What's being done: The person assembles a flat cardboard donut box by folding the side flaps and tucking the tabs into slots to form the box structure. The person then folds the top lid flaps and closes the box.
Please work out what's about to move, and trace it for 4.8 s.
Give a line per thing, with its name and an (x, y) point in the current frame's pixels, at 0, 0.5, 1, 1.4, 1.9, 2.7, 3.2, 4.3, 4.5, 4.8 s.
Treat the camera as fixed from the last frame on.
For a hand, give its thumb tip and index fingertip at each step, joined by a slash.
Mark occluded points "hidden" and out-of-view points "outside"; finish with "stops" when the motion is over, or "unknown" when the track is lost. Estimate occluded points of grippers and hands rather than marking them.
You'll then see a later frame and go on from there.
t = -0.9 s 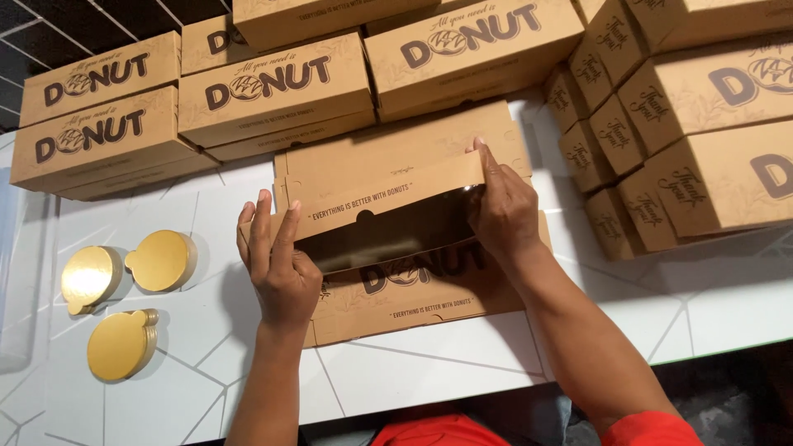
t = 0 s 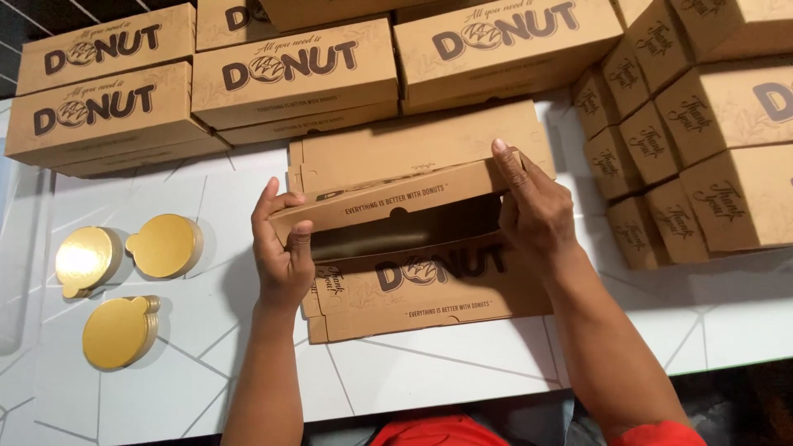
brown cardboard donut box: (394, 211) (385, 211) (397, 217) (395, 209) (406, 209) (410, 215) (410, 217) (401, 215) stops
left hand: (304, 221)/(270, 179) (318, 247)/(263, 185) (314, 245)/(305, 205) (316, 255)/(307, 205) (352, 261)/(334, 227) (348, 265)/(341, 221) (349, 266)/(343, 223) (332, 250)/(334, 221) (367, 268)/(346, 230) (324, 232)/(344, 218)
right hand: (518, 179)/(489, 148) (517, 181)/(489, 151) (487, 226)/(494, 155) (489, 203)/(488, 176) (484, 205)/(486, 182) (484, 242)/(478, 194) (491, 231)/(479, 189) (461, 237)/(440, 196) (462, 232)/(439, 192) (468, 205)/(450, 175)

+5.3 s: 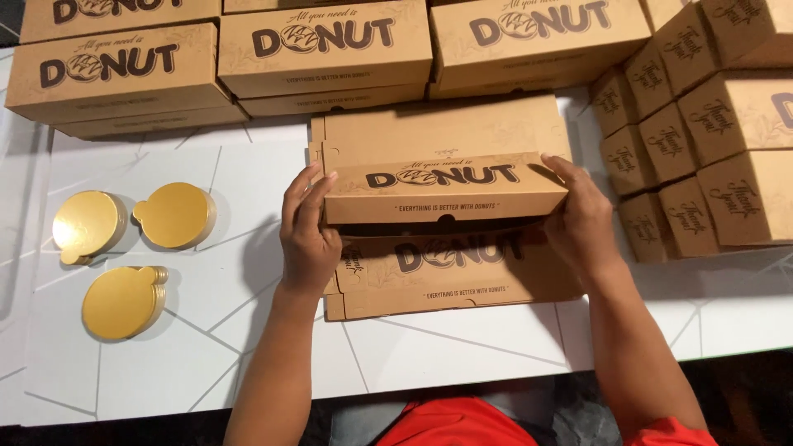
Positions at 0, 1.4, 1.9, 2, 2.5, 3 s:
brown cardboard donut box: (444, 192) (431, 190) (432, 184) (432, 184) (432, 184) (432, 176)
left hand: (310, 224)/(333, 176) (402, 240)/(375, 172) (395, 231)/(392, 149) (395, 231)/(393, 147) (385, 229)/(383, 143) (369, 230)/(355, 150)
right hand: (555, 200)/(549, 158) (489, 227)/(495, 172) (456, 225)/(453, 156) (470, 223)/(471, 149) (456, 226)/(458, 143) (509, 200)/(517, 148)

